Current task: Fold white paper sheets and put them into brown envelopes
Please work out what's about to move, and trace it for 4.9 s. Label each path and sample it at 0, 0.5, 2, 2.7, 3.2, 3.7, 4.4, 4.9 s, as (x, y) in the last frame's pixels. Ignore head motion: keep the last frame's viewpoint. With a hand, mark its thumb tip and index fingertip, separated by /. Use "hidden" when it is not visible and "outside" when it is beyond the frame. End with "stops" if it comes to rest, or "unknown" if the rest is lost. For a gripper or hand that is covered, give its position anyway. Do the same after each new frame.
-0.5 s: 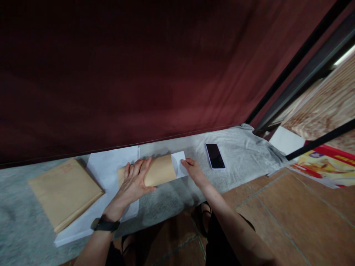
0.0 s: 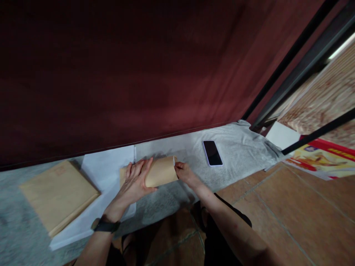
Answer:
brown envelope: (151, 173) (152, 172) (161, 156) (161, 163) (162, 162) (160, 162) stops
left hand: (156, 186)/(151, 159) (156, 185)/(152, 159) (165, 172)/(161, 170) (156, 177)/(152, 172) (168, 167)/(169, 157) (173, 186)/(172, 172) (176, 204)/(174, 185) (171, 206)/(170, 188)
right hand: (170, 168)/(171, 174) (175, 167)/(176, 161) (179, 166)/(180, 164) (167, 178)/(164, 167) (170, 175)/(163, 169) (168, 170)/(166, 161) (158, 156)/(155, 149) (151, 178)/(150, 168)

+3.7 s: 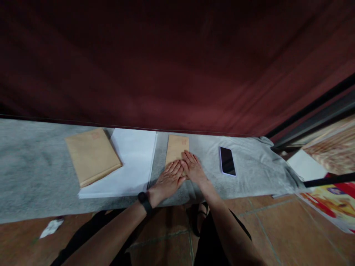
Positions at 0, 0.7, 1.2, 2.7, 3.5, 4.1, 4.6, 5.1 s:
left hand: (184, 178)/(186, 166) (184, 196)/(185, 178) (179, 197)/(180, 180) (170, 177)/(175, 175) (170, 181)/(177, 175) (174, 190)/(173, 175) (178, 192)/(183, 178) (183, 193)/(177, 176)
right hand: (183, 163)/(181, 154) (175, 148)/(174, 140) (167, 165)/(166, 156) (185, 183)/(182, 172) (177, 189)/(175, 176) (181, 191)/(180, 177) (180, 189)/(180, 176) (185, 188)/(185, 176)

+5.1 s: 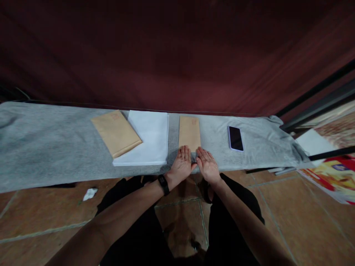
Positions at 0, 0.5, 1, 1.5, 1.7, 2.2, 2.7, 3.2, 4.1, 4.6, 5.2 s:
left hand: (196, 164)/(189, 151) (190, 162)/(189, 150) (188, 161)/(189, 149) (188, 161)/(189, 149) (188, 161)/(189, 149) (188, 162)/(188, 149) (188, 162)/(188, 150) (189, 162)/(189, 150) (188, 163)/(191, 149) (189, 163)/(189, 149) (196, 158)/(196, 146)
right hand: (197, 159)/(197, 151) (190, 159)/(189, 150) (189, 158)/(188, 149) (189, 157)/(188, 150) (189, 157)/(188, 150) (189, 158)/(188, 150) (190, 159)/(188, 151) (191, 161)/(189, 151) (192, 162)/(190, 152) (190, 147)/(189, 137) (188, 127)/(188, 121)

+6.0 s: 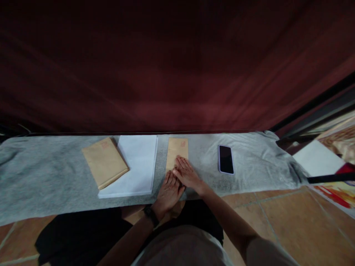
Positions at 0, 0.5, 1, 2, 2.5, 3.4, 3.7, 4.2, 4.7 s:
left hand: (184, 187)/(182, 174) (177, 186)/(181, 172) (179, 164)/(178, 153) (179, 182)/(181, 171) unknown
right hand: (175, 171)/(176, 160) (179, 192)/(180, 177) (179, 191)/(180, 176) (181, 188)/(182, 175) stops

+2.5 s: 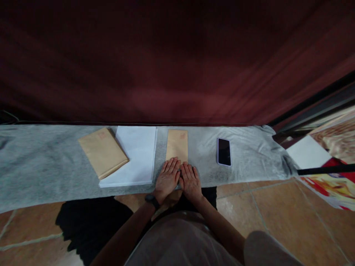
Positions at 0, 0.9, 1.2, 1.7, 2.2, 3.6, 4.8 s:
right hand: (181, 178)/(181, 167) (182, 179)/(182, 167) (182, 179)/(182, 167) (182, 179)/(182, 167) (182, 179)/(182, 167) (185, 168)/(183, 157) (182, 175)/(182, 163)

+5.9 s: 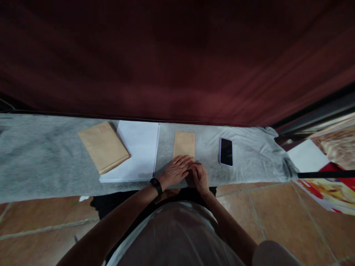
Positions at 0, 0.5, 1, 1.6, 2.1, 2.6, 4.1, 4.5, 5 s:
brown envelope: (184, 149) (183, 151) (183, 151) (184, 150) (183, 152) (183, 152) (184, 150) (206, 145) (206, 149)
left hand: (188, 171)/(193, 161) (188, 185)/(192, 172) (188, 186)/(193, 173) (187, 188)/(191, 174) (187, 187)/(192, 174) (186, 189)/(188, 179) (178, 186)/(180, 171) stops
right hand: (194, 169)/(189, 167) (187, 158)/(186, 148) (187, 150)/(187, 140) (178, 159)/(175, 151) (183, 150)/(184, 140) (181, 174)/(183, 161) (194, 168)/(194, 163) (215, 163)/(215, 158) (217, 164)/(215, 162)

